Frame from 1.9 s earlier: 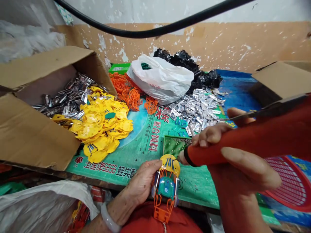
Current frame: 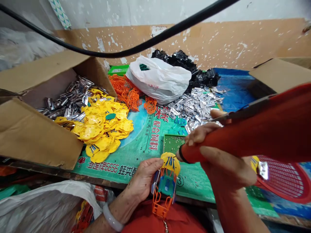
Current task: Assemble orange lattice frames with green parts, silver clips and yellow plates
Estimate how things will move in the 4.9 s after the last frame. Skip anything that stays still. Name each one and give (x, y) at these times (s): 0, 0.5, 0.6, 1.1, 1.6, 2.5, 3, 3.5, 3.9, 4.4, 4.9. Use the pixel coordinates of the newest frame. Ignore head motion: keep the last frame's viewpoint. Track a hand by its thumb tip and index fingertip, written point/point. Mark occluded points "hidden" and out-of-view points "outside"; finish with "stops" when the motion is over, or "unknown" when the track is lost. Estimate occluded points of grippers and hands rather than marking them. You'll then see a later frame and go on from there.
orange electric screwdriver: hidden (246, 109) (254, 107) hidden (247, 81) stops
assembled orange frame with yellow plate: (166, 184) (165, 176) (165, 175) (164, 178) (164, 182) (151, 182) outside hidden hidden hidden hidden
orange lattice frame: hidden hidden hidden hidden hidden hidden hidden hidden hidden (148, 104) (143, 108)
left hand: (166, 161)/(168, 165) (161, 156)/(163, 157) (162, 156)/(163, 157) (160, 155)/(165, 157) (160, 160)/(165, 161) (145, 199)/(153, 171) outside outside/(81, 229) (141, 143)/(144, 142) (154, 113)/(152, 109) (146, 114)/(144, 111)
right hand: (196, 145)/(208, 125) (203, 119)/(208, 120) (205, 120)/(213, 119) (195, 145)/(216, 123) (171, 157)/(170, 154) (168, 164)/(163, 156) (44, 228)/(50, 214) (92, 200)/(88, 201) (146, 138)/(143, 139) (153, 129)/(155, 125) (169, 122)/(173, 117)

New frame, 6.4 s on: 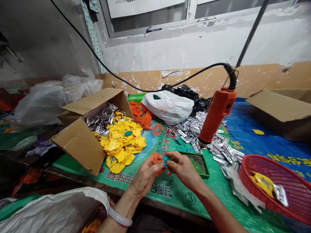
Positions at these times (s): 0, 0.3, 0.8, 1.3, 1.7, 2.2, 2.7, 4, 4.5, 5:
orange lattice frame: (158, 161) (156, 163) (165, 169) (164, 168) (168, 165) (171, 167) (170, 167) (174, 170) (174, 173) (175, 175)
small green plastic part: (165, 162) (166, 168) (173, 171) (175, 177) (178, 170) (178, 172) (178, 173) (182, 176) (180, 179) (182, 181)
left hand: (164, 162)/(165, 159) (162, 161)/(164, 161) (171, 167)/(170, 162) (168, 163)/(169, 163) (173, 166)/(173, 164) (175, 167)/(176, 163) (175, 168)/(175, 166) (178, 171)/(178, 173) (176, 172)/(177, 173) (184, 181)/(184, 174)
right hand: (167, 162)/(164, 156) (163, 173)/(159, 163) (176, 173)/(167, 170) (172, 183)/(169, 172) (172, 174)/(175, 161) (171, 177)/(174, 164) (174, 179)/(175, 162) (178, 181)/(179, 165) (175, 183)/(178, 169) (178, 187)/(182, 170)

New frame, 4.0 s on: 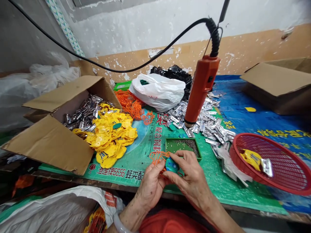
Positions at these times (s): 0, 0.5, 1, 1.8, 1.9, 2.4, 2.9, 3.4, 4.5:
orange electric screwdriver: (201, 91) (201, 91) (201, 91) (201, 91) (201, 91) (200, 85) (204, 99) (201, 115) (201, 115)
orange lattice frame: (162, 161) (162, 163) (163, 165) (166, 167) (166, 166) (171, 172) (171, 171) stops
small green plastic part: (171, 165) (170, 168) (171, 170) (172, 172) (172, 170) (173, 171) (172, 169) (172, 168) (171, 166)
left hand: (166, 160)/(167, 162) (165, 162)/(166, 162) (173, 170)/(173, 163) (177, 174)/(177, 164) (177, 173)/(177, 164) (176, 173)/(177, 168) (175, 170)/(176, 167) (174, 168)/(174, 165) (174, 166)/(174, 164)
right hand: (167, 171)/(168, 154) (165, 172)/(167, 157) (168, 175)/(170, 159) (172, 179)/(170, 168) (169, 178)/(169, 168) (188, 116)/(201, 92) (180, 120)/(186, 116) (179, 128)/(182, 129) (178, 129)/(182, 130)

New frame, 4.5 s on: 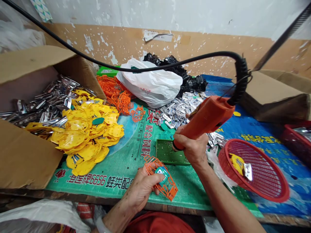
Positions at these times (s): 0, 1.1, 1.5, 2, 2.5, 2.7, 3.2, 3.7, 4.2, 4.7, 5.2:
orange electric screwdriver: (203, 121) (220, 152) (214, 152) (217, 157) (222, 157) (243, 140) (214, 121) (205, 122) (203, 123) (240, 131) (230, 149)
left hand: (165, 175)/(164, 171) (168, 177)/(169, 172) (169, 177)/(168, 174) (169, 178)/(166, 174) (169, 179)/(168, 178) (168, 177)/(167, 176) (168, 176)/(163, 176) (168, 175)/(163, 175) (167, 174)/(165, 170) (162, 169)/(160, 164) (162, 168)/(162, 163)
right hand: (174, 134)/(179, 135) (190, 164)/(201, 126) (184, 166)/(195, 129) (172, 172)/(184, 139) (167, 177)/(176, 150) (192, 151)/(208, 120) (179, 134)/(183, 134) (174, 136)/(179, 137) (173, 138)/(179, 140) (195, 145)/(204, 132) (195, 166)/(205, 133)

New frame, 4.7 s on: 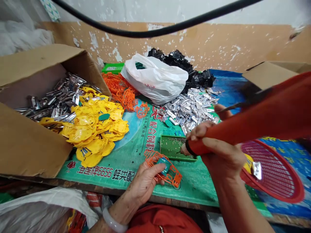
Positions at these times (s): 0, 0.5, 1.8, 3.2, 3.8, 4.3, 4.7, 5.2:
orange electric screwdriver: (250, 123) (240, 141) (241, 142) (240, 141) (241, 144) (251, 147) (277, 112) (223, 115)
orange lattice frame: (163, 168) (163, 169) (159, 165) (161, 168) (162, 172) (163, 175) (163, 171) (165, 174)
small green plastic part: (163, 166) (162, 165) (163, 165) (163, 166) (163, 168) (163, 172) (164, 169) (165, 171)
left hand: (166, 164)/(164, 159) (166, 163)/(166, 158) (168, 165)/(167, 160) (167, 165)/(166, 160) (166, 166)/(166, 162) (166, 169)/(166, 167) (168, 167)/(165, 163) (168, 170)/(167, 165)
right hand: (200, 139)/(210, 126) (200, 159)/(211, 126) (188, 157)/(199, 133) (183, 154)/(191, 152) (189, 163)/(202, 125) (185, 176)/(191, 138) (203, 130)/(212, 126) (187, 126)/(192, 128)

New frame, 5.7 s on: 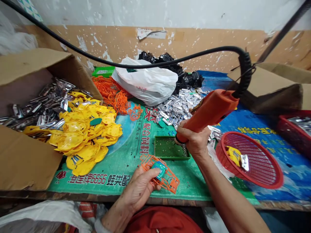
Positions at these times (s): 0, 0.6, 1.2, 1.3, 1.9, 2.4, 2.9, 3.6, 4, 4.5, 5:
orange electric screwdriver: (207, 115) (215, 111) (216, 173) (215, 173) (213, 168) (211, 172) (269, 139) (185, 84) stops
orange lattice frame: (160, 173) (159, 172) (158, 174) (158, 175) (157, 174) (156, 176) (156, 170) (143, 173) (145, 173) (143, 175) (144, 175)
small green plastic part: (159, 170) (158, 169) (158, 170) (159, 170) (159, 170) (158, 172) (157, 166) (148, 171) (150, 171) (148, 173) (150, 174)
left hand: (161, 168)/(160, 164) (159, 167)/(156, 164) (161, 169)/(160, 167) (161, 169)/(160, 165) (162, 168)/(160, 167) (163, 172)/(163, 170) (159, 168)/(160, 163) (149, 169)/(144, 170) (146, 170)/(141, 165) (145, 167)/(142, 162) (150, 171)/(150, 163)
right hand: (177, 128)/(181, 126) (181, 126)/(186, 125) (192, 181)/(205, 132) (190, 179)/(202, 131) (180, 182)/(189, 137) (169, 184)/(176, 168) (175, 163)/(183, 161) (201, 137)/(198, 136) (192, 140)/(196, 137) (191, 141)/(195, 142) (196, 144)/(194, 146)

